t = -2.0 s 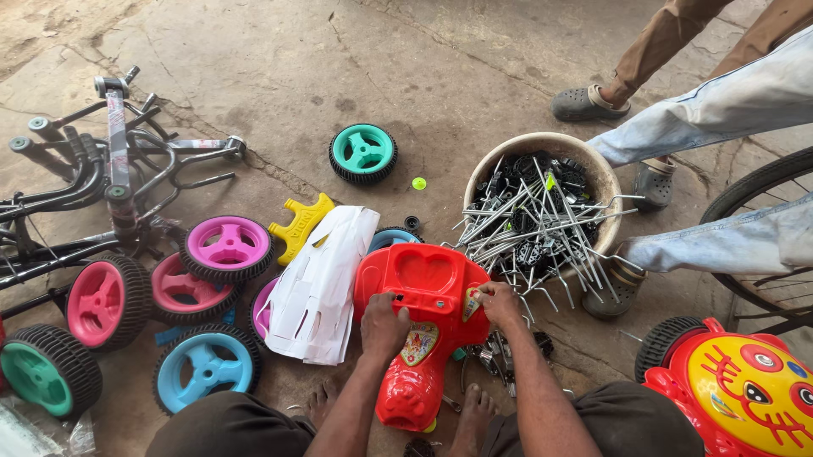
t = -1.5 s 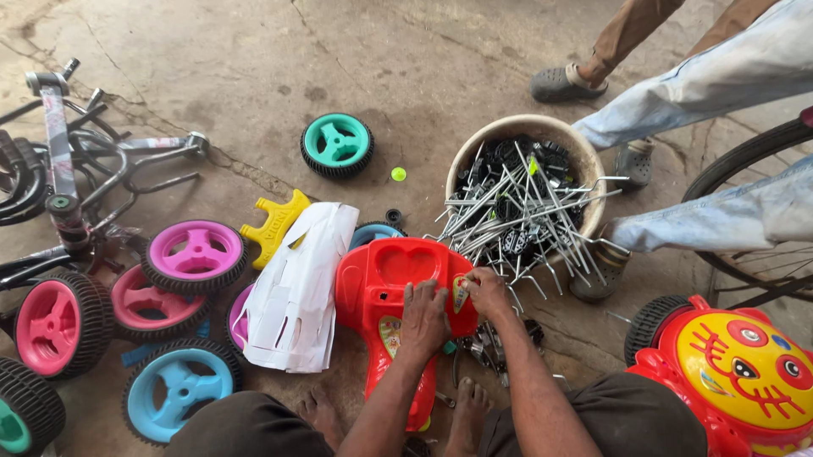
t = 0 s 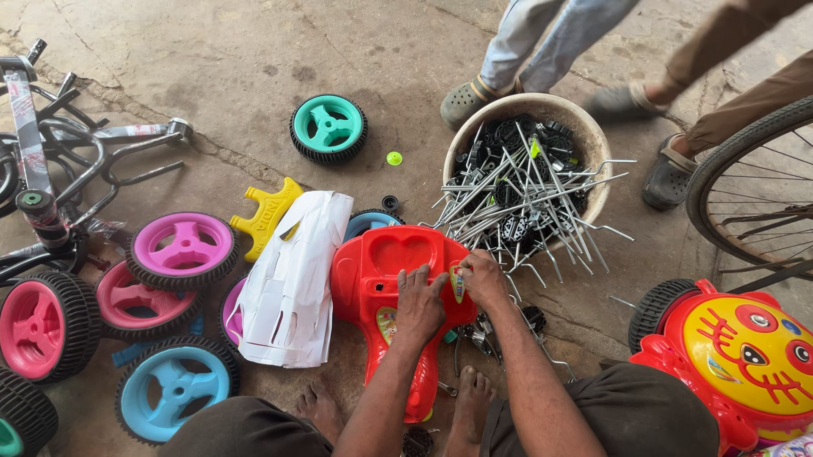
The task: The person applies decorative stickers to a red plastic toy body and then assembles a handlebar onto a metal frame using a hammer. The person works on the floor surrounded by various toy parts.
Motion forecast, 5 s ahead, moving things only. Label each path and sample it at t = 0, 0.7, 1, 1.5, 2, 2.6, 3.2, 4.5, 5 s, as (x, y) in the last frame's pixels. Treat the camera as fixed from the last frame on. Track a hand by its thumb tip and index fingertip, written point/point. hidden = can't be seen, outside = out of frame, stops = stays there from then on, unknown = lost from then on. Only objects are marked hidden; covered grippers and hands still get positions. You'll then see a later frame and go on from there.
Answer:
white sticker sheet: (293, 282) (293, 282) (293, 282) (293, 282) (293, 282) (293, 282) (293, 282) (342, 175) (385, 195)
left hand: (438, 292)/(449, 262) (441, 296)/(453, 275) (437, 303)/(450, 283) (434, 303)/(447, 272) (434, 299)/(439, 264) (439, 310)/(439, 269) (443, 307)/(437, 271) (352, 222)/(327, 209) (322, 231)/(318, 228)
right hand: (460, 270)/(462, 270) (457, 272)/(460, 269) (455, 273)/(466, 257) (453, 296)/(466, 263) (445, 299)/(466, 265) (457, 271)/(459, 272) (463, 263)/(457, 262) (374, 288)/(393, 224) (459, 209)/(428, 203)

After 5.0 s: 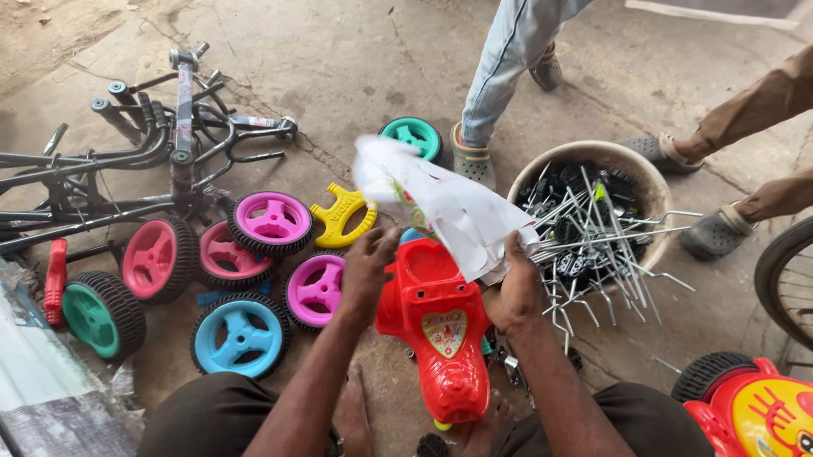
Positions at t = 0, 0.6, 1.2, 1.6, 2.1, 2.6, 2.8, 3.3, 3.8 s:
white sticker sheet: (451, 209) (404, 234) (410, 229) (395, 210) (401, 202) (426, 251) (437, 273) (429, 253) (435, 195)
left hand: (389, 230)/(384, 228) (410, 241)/(411, 232) (433, 254)/(433, 242) (394, 248)/(393, 214) (393, 239)/(401, 214) (465, 309)/(451, 241) (416, 259)/(421, 230) (423, 284)/(427, 259) (351, 226)/(405, 223)
right hand: (516, 235)/(488, 226) (433, 284)/(456, 238) (437, 274)/(440, 251) (472, 248)/(486, 228) (469, 260)/(462, 242) (487, 244)/(474, 226) (433, 284)/(421, 264) (445, 265)/(457, 242) (467, 279)/(463, 245)

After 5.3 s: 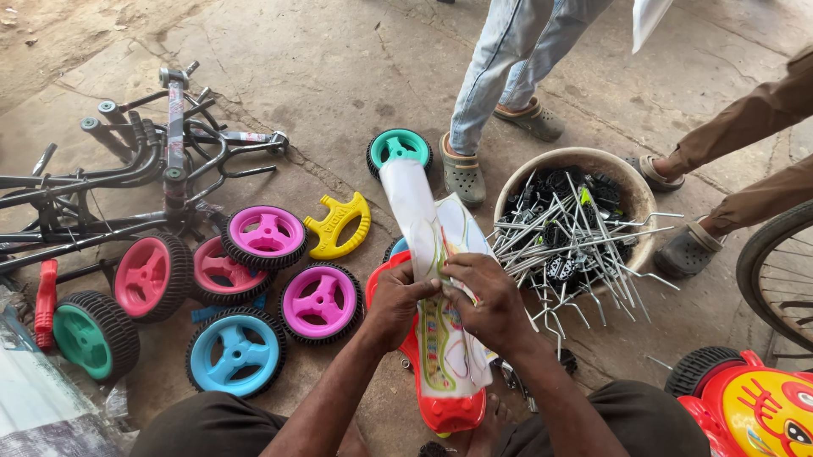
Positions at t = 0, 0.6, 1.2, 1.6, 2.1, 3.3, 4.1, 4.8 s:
white sticker sheet: (440, 273) (454, 260) (446, 272) (450, 275) (410, 260) (230, 312) stops
teardrop flower sticker: hidden hidden hidden hidden (466, 243) (384, 288) (357, 289) (344, 278)
left hand: (436, 283)/(443, 271) (435, 277)/(437, 259) (432, 276)/(434, 262) (432, 277)/(435, 265) (331, 249)/(329, 240) (415, 265)/(409, 244) (387, 309)/(379, 296) (399, 307)/(391, 305)
right hand: (448, 293)/(447, 270) (444, 286)/(445, 262) (445, 280)/(442, 266) (455, 271)/(444, 269) (498, 243)/(489, 242) (425, 265)/(421, 248) (404, 302)/(398, 297) (404, 300)/(401, 296)

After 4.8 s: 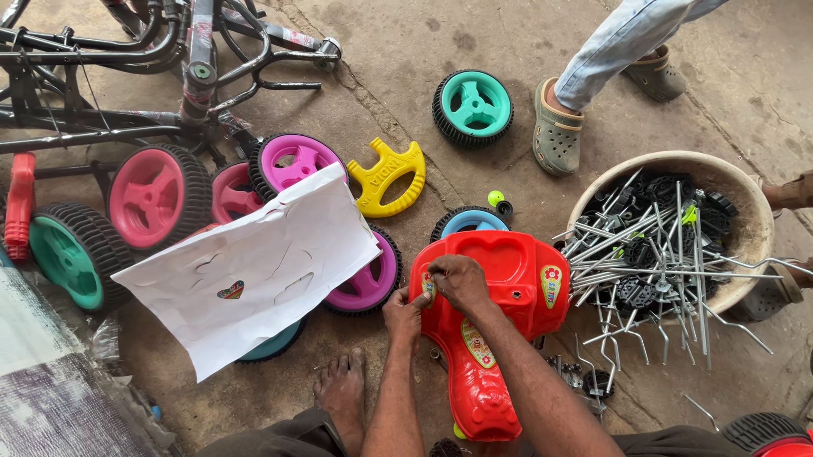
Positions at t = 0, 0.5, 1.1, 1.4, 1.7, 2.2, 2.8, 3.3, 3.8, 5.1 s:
red plastic toy body: (488, 317) (488, 317) (494, 351) (531, 381) (585, 421) (603, 404) outside (575, 438) outside outside
white sticker sheet: (250, 269) (250, 269) (250, 269) (250, 269) (250, 269) (250, 269) (250, 269) (250, 269) (250, 269) (360, 127)
teardrop flower sticker: (428, 284) (423, 275) (531, 354) stops
left hand: (433, 286)/(422, 279) (435, 280)/(424, 274) (454, 252)/(438, 262) (459, 237)/(456, 249) (455, 218)/(451, 224) (475, 277)/(454, 204) (459, 241)/(419, 196) (422, 225)/(410, 226) (380, 239)/(374, 228) (314, 118)/(311, 118)
right hand: (435, 275)/(432, 268) (439, 268)/(442, 245) (480, 258)/(486, 234) (508, 283)/(509, 246) (642, 267)/(675, 244) (642, 255)/(633, 251) (618, 263)/(612, 247) (572, 259)/(564, 256) (578, 258)/(595, 256) (537, 241)/(536, 228)

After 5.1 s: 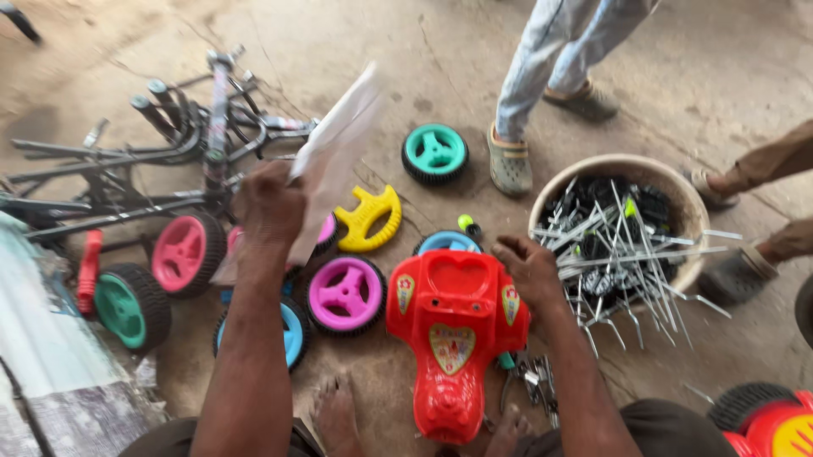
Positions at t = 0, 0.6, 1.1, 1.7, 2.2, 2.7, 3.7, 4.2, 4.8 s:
white sticker sheet: (318, 171) (471, 220) (403, 278) (462, 248) (481, 244) (423, 279) (392, 242) (441, 233) (487, 244)
left hand: (294, 175)/(293, 175) (396, 228)/(361, 201) (425, 296)/(420, 277) (362, 232)/(372, 227) (355, 220)/(364, 217) (363, 229)/(367, 228) (388, 214)/(401, 208) (439, 259)/(429, 229) (461, 317)/(457, 306)
right hand: (497, 250)/(499, 240) (513, 237)/(502, 241) (415, 308)/(412, 301) (558, 229)/(547, 237) (617, 223)/(609, 219) (539, 240)/(543, 224) (442, 285)/(450, 247) (450, 253)/(448, 256) (536, 221)/(538, 225)

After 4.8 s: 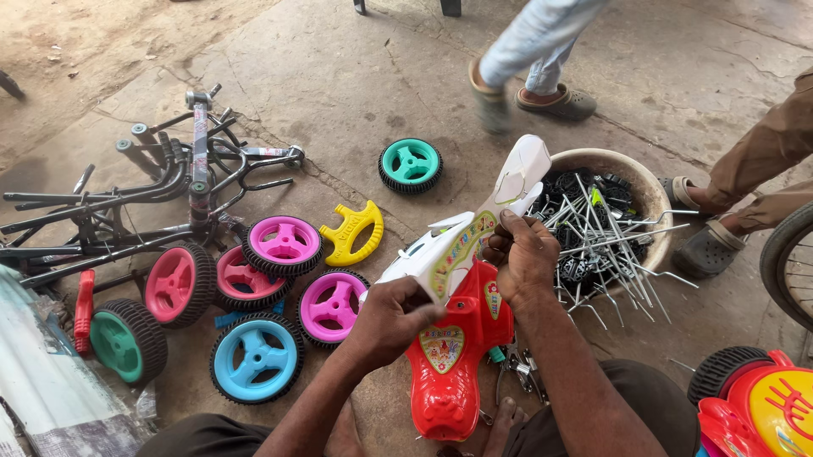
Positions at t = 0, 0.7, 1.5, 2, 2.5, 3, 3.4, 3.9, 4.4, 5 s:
white sticker sheet: (460, 241) (409, 302) (420, 300) (415, 279) (343, 258) (287, 368) stops
curved green lettered sticker: (460, 251) (418, 261) (421, 268) (475, 231) (535, 204) (481, 233) (443, 264) (448, 270) (453, 279) (458, 282)
left hand: (443, 312)/(439, 303) (415, 275)/(417, 271) (418, 271)/(427, 268) (378, 257)/(386, 258) (243, 215)/(242, 223) (285, 239)/(279, 222) (408, 251)/(433, 261) (426, 281)/(426, 257) (442, 283)/(442, 268) (414, 333)/(402, 339)
right hand: (506, 216)/(509, 219) (426, 287)/(423, 259) (435, 268)/(428, 261) (509, 220)/(500, 222) (570, 201)/(563, 204) (509, 217)/(498, 218) (464, 262)/(454, 256) (457, 295)/(462, 249) (472, 274)/(470, 265) (492, 276)/(494, 270)

